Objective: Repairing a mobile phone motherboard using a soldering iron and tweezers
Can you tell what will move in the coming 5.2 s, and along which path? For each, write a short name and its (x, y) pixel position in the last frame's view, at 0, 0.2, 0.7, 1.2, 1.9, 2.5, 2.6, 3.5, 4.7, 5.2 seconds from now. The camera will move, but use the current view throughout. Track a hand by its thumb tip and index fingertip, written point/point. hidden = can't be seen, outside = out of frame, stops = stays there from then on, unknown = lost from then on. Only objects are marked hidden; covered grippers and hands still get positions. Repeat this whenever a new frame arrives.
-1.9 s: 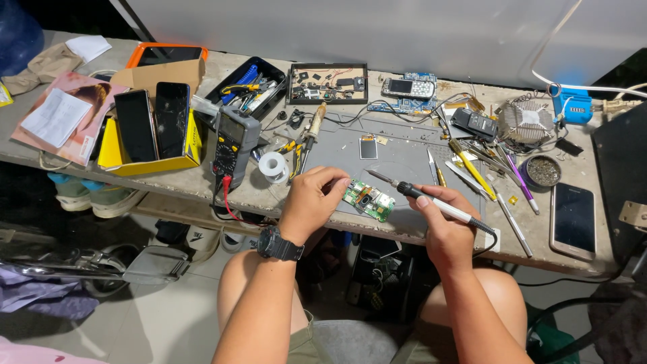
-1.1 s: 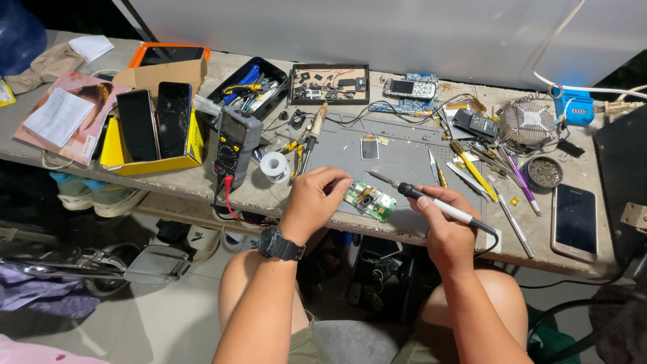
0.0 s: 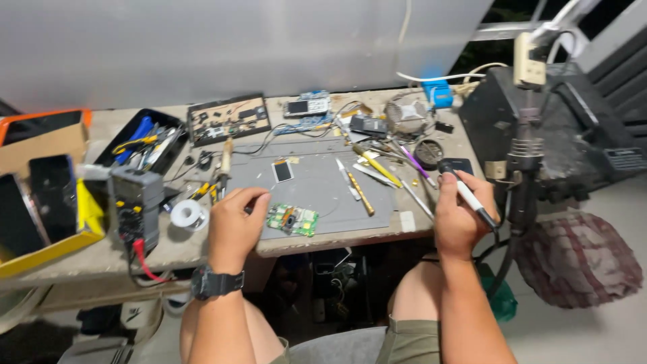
white and black soldering iron: (463, 189) (460, 182) (456, 180) (461, 182) (372, 196) (348, 206) (348, 206) (349, 207) (349, 206) (328, 216)
left hand: (264, 195)/(269, 194) (263, 194)/(266, 193) (263, 195)/(266, 194) (263, 195)/(266, 193) (269, 197)/(273, 196) (267, 199)/(273, 197) (267, 199)/(273, 198) (268, 200)/(274, 198) (268, 200)/(273, 199) (267, 208)/(270, 212)
right hand: (450, 172)/(460, 175) (449, 169)/(458, 169) (445, 165)/(452, 165) (452, 166)/(459, 165) (374, 188)/(375, 193) (341, 205)/(347, 197) (340, 205)/(346, 196) (340, 205)/(345, 197) (342, 205)/(347, 197) (319, 223)/(310, 215)

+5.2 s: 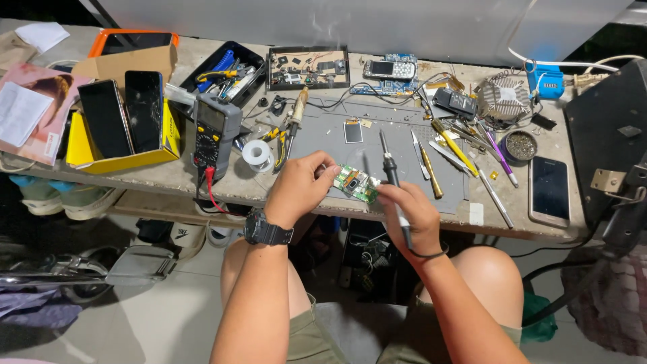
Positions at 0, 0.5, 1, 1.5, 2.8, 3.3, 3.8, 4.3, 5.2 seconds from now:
white and black soldering iron: (395, 192) (389, 181) (423, 210) (410, 216) (409, 218) (409, 219) (406, 223) (405, 220) (407, 218)
green phone motherboard: (357, 184) (352, 177) (348, 174) (350, 180) stops
small phone speaker module: (353, 182) (348, 174) (347, 171) stops
left hand: (333, 170)/(334, 174) (334, 172)/(335, 174) (316, 161)/(321, 150) (344, 181)/(351, 162) stops
right hand: (383, 197)/(377, 187) (363, 198)/(375, 180) (414, 207)/(418, 196) (407, 211)/(408, 204) (402, 211)/(404, 204) (402, 213)/(404, 205) (396, 218)/(399, 210) (399, 217)/(402, 210) (402, 212)/(403, 205)

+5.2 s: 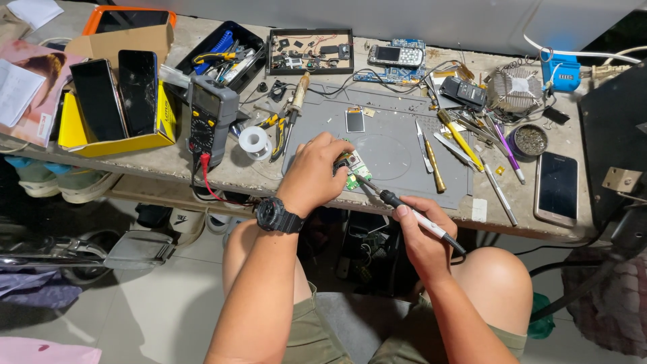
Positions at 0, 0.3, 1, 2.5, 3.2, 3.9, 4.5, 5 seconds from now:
white and black soldering iron: (408, 212) (412, 211) (441, 209) outside (603, 44) (588, 59) stops
green phone motherboard: (354, 170) (352, 170) (355, 168) (355, 168) (355, 168) (348, 156) (422, 142) (396, 148)
small phone speaker module: (345, 161) (341, 160) (347, 139) (389, 157) (339, 144) (319, 132) (374, 161) hidden
left hand: (343, 171)/(352, 152) (343, 169)/(354, 151) (344, 148)/(347, 126) (388, 165)/(390, 144) (342, 152)/(340, 131) (320, 140)/(317, 119) (371, 164)/(380, 151) (378, 146)/(392, 139)
right hand: (403, 206)/(405, 197) (407, 205)/(408, 196) (443, 202)/(438, 196) (620, 52)/(627, 56) (575, 43)/(594, 45) (348, 174)/(362, 144) (444, 144)/(421, 143) (401, 169)/(413, 146)

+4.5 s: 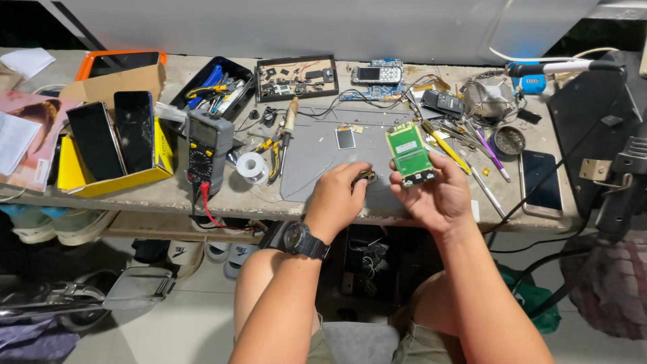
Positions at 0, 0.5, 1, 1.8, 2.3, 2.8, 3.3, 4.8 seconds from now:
green phone motherboard: (409, 155) (385, 163) (374, 172) (372, 175) stops
left hand: (364, 181)/(371, 167) (368, 163)/(380, 155) (355, 158)/(367, 154) (360, 152)/(370, 147) (363, 151)/(372, 146) (364, 152)/(373, 148) (360, 155)/(370, 150) (360, 168)/(368, 157)
right hand: (430, 155)/(408, 156) (392, 183)/(401, 159) (400, 183)/(402, 163) (396, 181)/(399, 166) stops

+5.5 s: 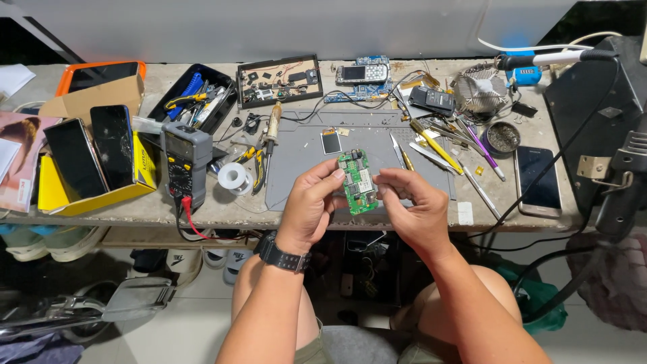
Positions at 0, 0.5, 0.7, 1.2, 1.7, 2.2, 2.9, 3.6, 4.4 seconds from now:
green phone motherboard: (358, 182) (357, 181) (358, 183) (361, 184) (362, 184) (361, 184) (361, 184) (402, 262) hidden
left hand: (344, 170)/(354, 157) (342, 169)/(352, 157) (347, 171)/(354, 157) (348, 177)/(357, 162) (348, 176)/(358, 161) (348, 177)/(358, 161) (347, 176)/(357, 162) (352, 180)/(357, 161) (351, 167)/(354, 153)
right hand: (384, 186)/(381, 171) (383, 187)/(380, 173) (385, 185)/(372, 178) (392, 187)/(366, 175) (390, 186)/(367, 176) (389, 185)/(367, 178) (392, 186)/(372, 186) (411, 261)/(404, 249) (378, 263)/(391, 260)

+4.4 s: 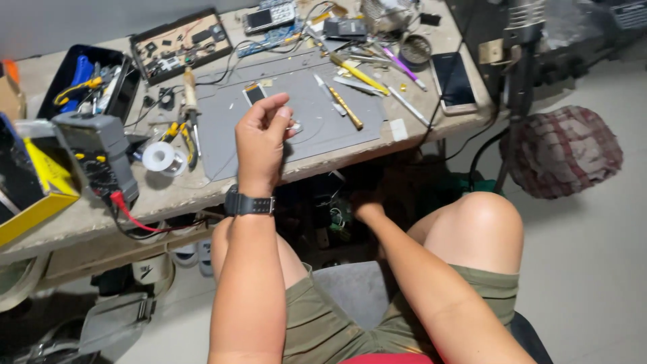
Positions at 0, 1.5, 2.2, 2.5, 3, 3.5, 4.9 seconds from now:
small phone speaker module: (293, 126) (286, 110) (295, 106) (295, 106) (295, 105) (294, 106) (286, 109)
left hand: (286, 111)/(285, 97) (284, 121)/(269, 92) (293, 118)/(281, 97) (292, 118)/(281, 98) (291, 119)/(281, 100) (293, 120)/(282, 102) (290, 126)/(275, 98)
right hand: (347, 206)/(358, 201) (303, 113)/(291, 92) (310, 110)/(306, 88) (312, 108)/(308, 90) (313, 110)/(307, 91) (311, 108)/(306, 92) (365, 85)/(359, 73)

